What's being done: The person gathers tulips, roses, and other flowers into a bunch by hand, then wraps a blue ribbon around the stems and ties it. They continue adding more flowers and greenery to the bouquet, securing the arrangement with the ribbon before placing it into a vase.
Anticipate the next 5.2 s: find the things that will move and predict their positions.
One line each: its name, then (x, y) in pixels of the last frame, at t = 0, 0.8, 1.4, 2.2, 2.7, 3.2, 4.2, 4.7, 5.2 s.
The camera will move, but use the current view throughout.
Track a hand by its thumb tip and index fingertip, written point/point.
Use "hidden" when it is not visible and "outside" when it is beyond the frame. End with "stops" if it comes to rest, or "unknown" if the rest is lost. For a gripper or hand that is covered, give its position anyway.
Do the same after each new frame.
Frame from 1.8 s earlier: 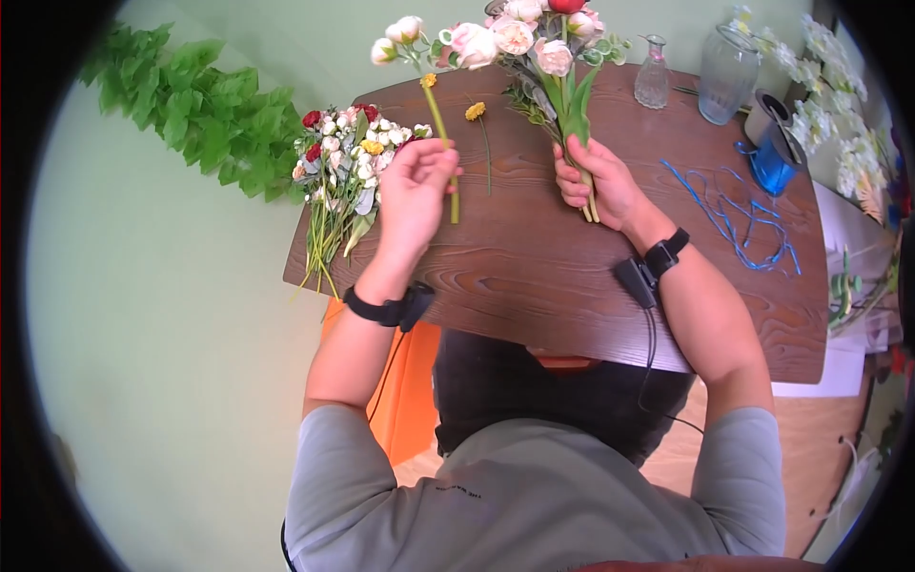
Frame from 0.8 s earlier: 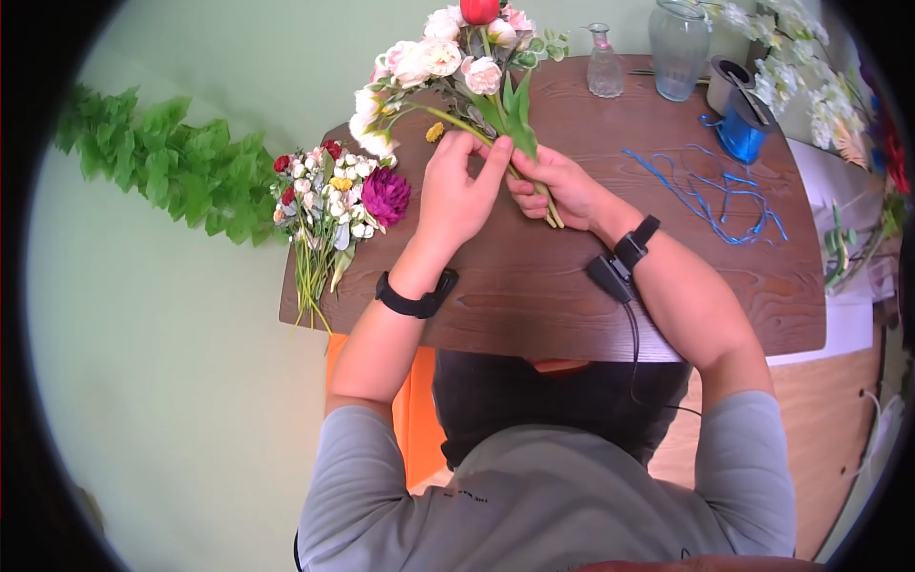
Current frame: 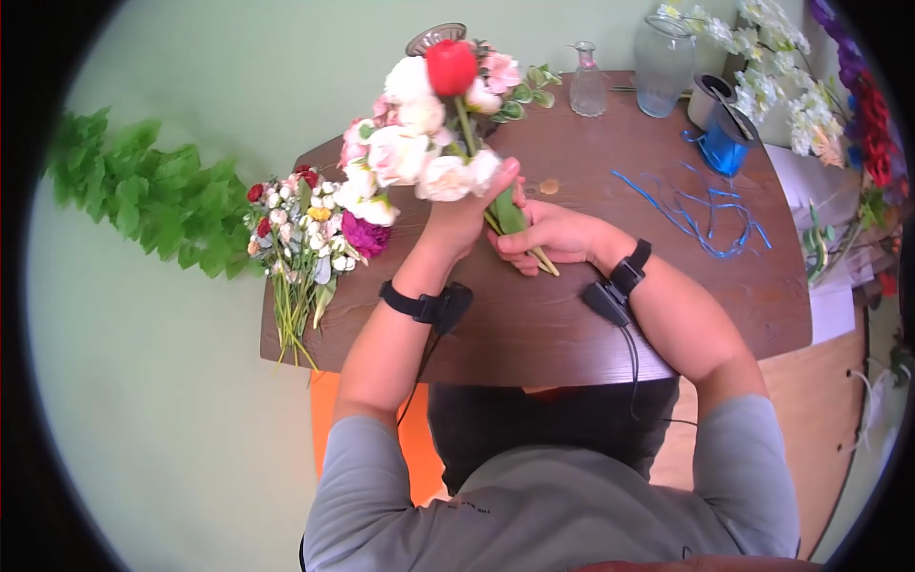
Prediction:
bouquet of pale roses with a red tulip: (455, 150) (432, 176) (435, 174) stops
left hand: (510, 163)/(500, 172) (467, 170)/(473, 179) (466, 168)/(472, 175) (469, 167)/(474, 184) stops
right hand: (501, 242)/(508, 247) (488, 226)/(482, 227) (637, 178)/(647, 169) (643, 208)/(649, 197) (639, 192)/(644, 177) (632, 199)/(639, 186) (640, 187)/(643, 175) (632, 159)/(639, 153) (639, 193)/(643, 187)

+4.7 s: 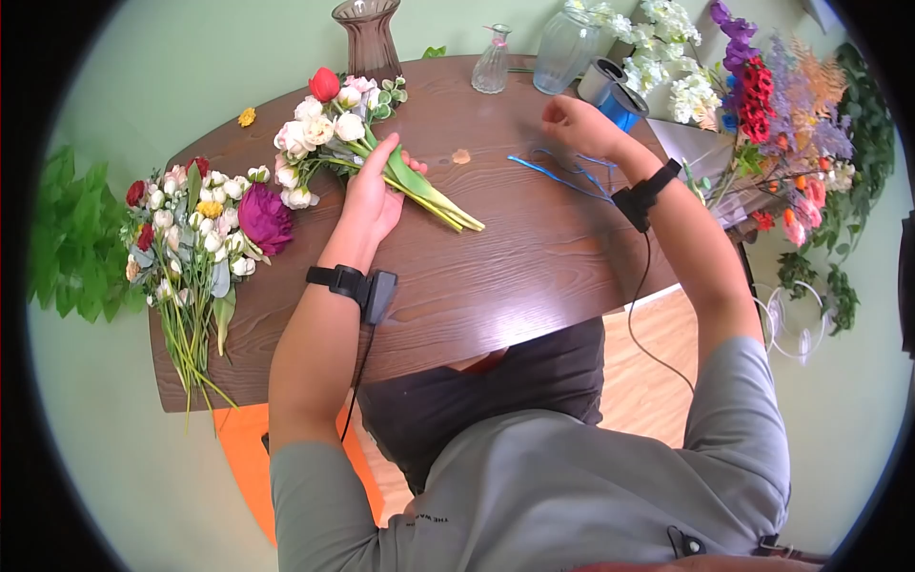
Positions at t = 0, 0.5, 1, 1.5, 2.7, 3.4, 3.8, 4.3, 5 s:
thin blue ribbon: (572, 163) (587, 174) (548, 96) (495, 105) (395, 127) (375, 153) (375, 159) (391, 192) (392, 177)
left hand: (394, 136)/(399, 153) (394, 136)/(399, 154) (393, 136)/(400, 154) (396, 138)/(400, 143) (388, 134)/(398, 137) (388, 135)/(394, 139) (395, 140)/(390, 138) (390, 137)/(394, 126) (389, 138)/(393, 129)
right hand: (544, 127)/(548, 123) (548, 158)/(549, 153) (557, 80)/(554, 86) (487, 99)/(487, 105) (425, 124)/(441, 140) (404, 150)/(419, 159) (409, 160)/(422, 169) (432, 212)/(441, 222) (406, 189)/(426, 194)

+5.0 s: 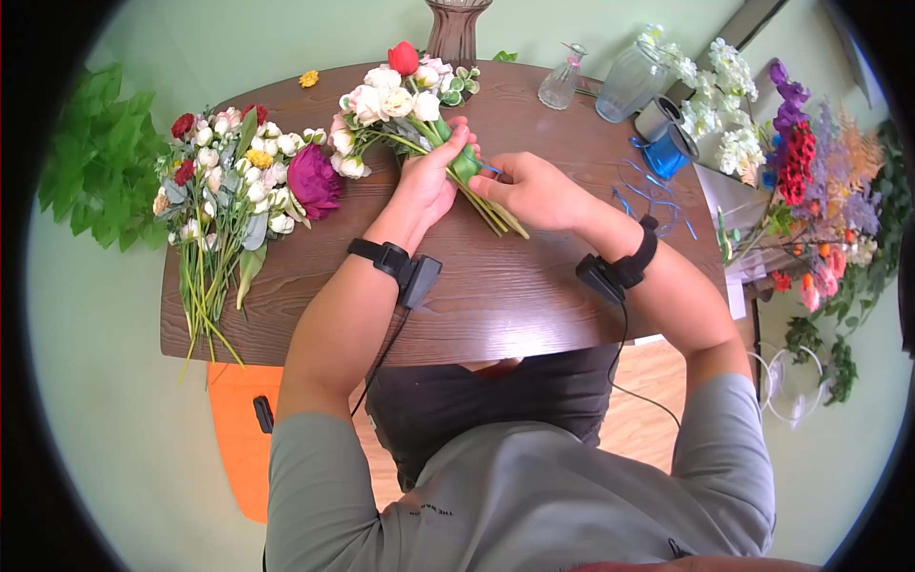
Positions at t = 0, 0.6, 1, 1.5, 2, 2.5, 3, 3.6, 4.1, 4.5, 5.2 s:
bouquet of pale roses with a red tulip: (426, 129) (425, 128) (425, 129) (423, 130) (409, 125) (401, 129) (422, 131) (401, 131) (411, 128) (423, 130) (437, 134)
thin blue ribbon: (488, 167) (493, 117) (482, 120) (496, 143) (472, 184) (452, 165) (468, 171) (464, 189) (451, 171) (472, 184) (479, 187)
left hand: (461, 130)/(465, 122) (457, 126)/(464, 124) (458, 123)/(463, 129) (461, 126)/(462, 128) (451, 126)/(446, 127) (441, 123)/(443, 128) (467, 136)/(458, 136) (442, 122)/(434, 126) (446, 129)/(440, 132) (463, 138)/(453, 139) (479, 145)/(466, 144)
right hand: (472, 183)/(486, 192) (504, 123)/(502, 139) (497, 123)/(494, 131) (482, 144)/(481, 146) (486, 231)/(482, 253) (515, 217)/(510, 224) (523, 147)/(517, 154) (453, 255)/(444, 277) (506, 212)/(514, 223) (502, 167)/(543, 178) (505, 164)/(506, 179)

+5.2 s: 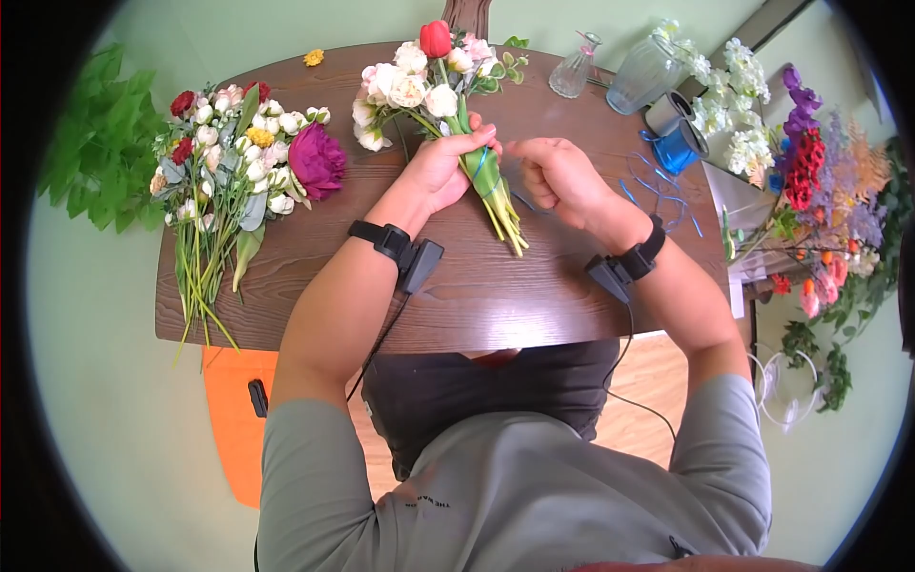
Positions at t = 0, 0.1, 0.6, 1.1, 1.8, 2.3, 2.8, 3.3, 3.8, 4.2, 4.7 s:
bouquet of pale roses with a red tulip: (446, 116) (446, 115) (447, 115) (446, 117) (441, 117) (409, 114) (428, 115) (440, 116) (444, 118) (442, 115) (433, 115)
left hand: (489, 129)/(476, 127) (488, 129)/(476, 125) (488, 128)/(476, 124) (493, 129)/(478, 126) (487, 125)/(472, 124) (452, 105)/(441, 112) (473, 118)/(459, 121) (486, 125)/(474, 124) (493, 127)/(478, 125) (491, 128)/(477, 124) (484, 124)/(469, 121)
right hand: (516, 150)/(516, 164) (519, 147)/(519, 161) (521, 139)/(535, 153) (523, 134)/(542, 143) (519, 138)/(535, 155) (467, 226)/(473, 255) (524, 168)/(530, 186) (503, 158)/(510, 185) (508, 159)/(515, 187) (497, 181)/(514, 206) (486, 204)/(503, 218)

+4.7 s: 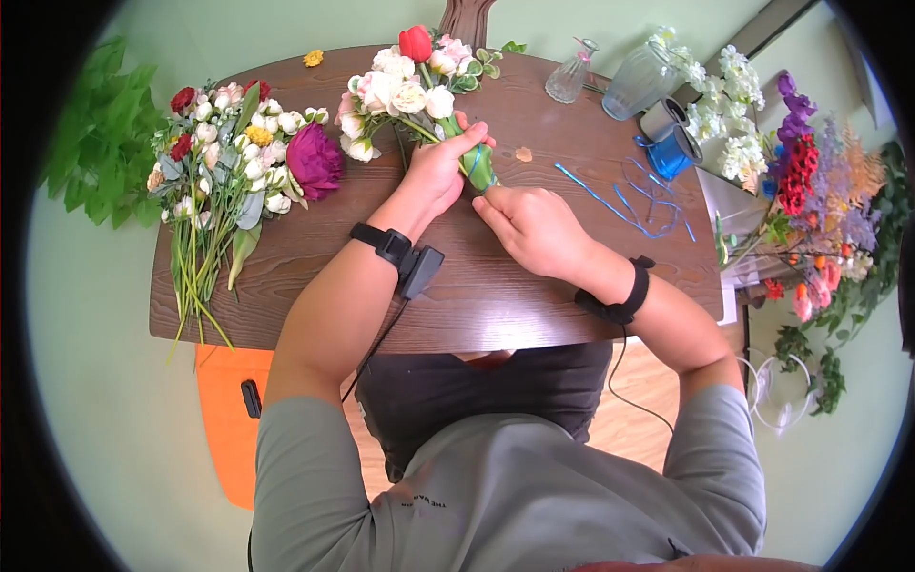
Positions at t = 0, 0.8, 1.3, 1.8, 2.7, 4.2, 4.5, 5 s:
bouquet of pale roses with a red tulip: (432, 117) (432, 118) (438, 117) (449, 110) (466, 112) (507, 147) stops
thin blue ribbon: (476, 167) (474, 163) (476, 169) (491, 165) (498, 166) (507, 187) (503, 191) (508, 180)
left hand: (482, 127)/(466, 125) (480, 124)/(482, 116) (480, 124)/(483, 119) (437, 93)/(490, 110) (477, 106)/(513, 127) (494, 178)/(487, 172) (491, 181)/(484, 176) (486, 180)/(475, 178)
right hand: (482, 206)/(498, 220) (477, 187)/(496, 214) (491, 171)/(508, 192) (524, 142)/(549, 168) (546, 128)/(568, 159) (523, 172)/(534, 193) (522, 171)/(523, 193) (511, 192)/(501, 181)

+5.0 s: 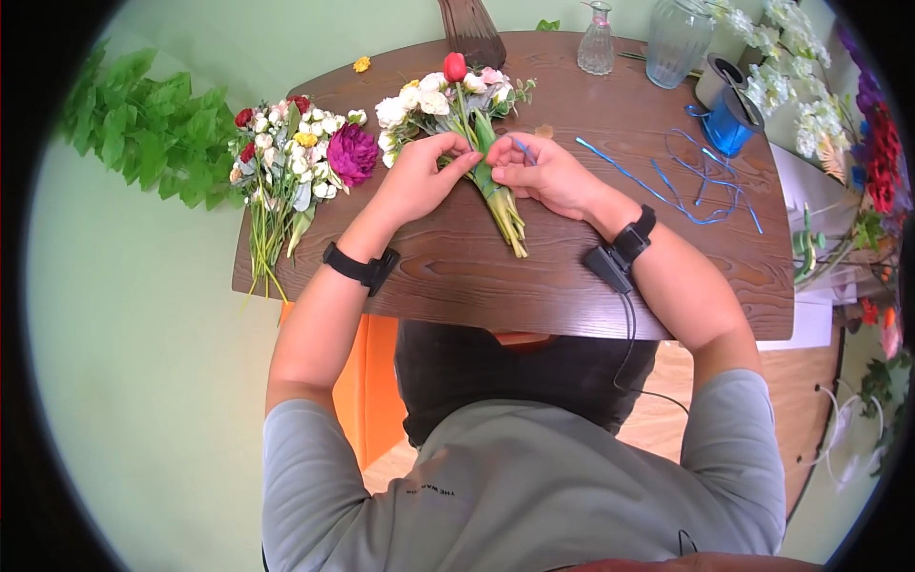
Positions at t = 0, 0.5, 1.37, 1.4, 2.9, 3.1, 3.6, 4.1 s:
thin blue ribbon: (499, 159) (483, 151) (492, 148) (492, 148) (492, 182) stops
left hand: (475, 161)/(470, 160) (474, 158)/(475, 156) (485, 156)/(482, 152) (485, 156)/(482, 152) (488, 178)/(483, 178) stops

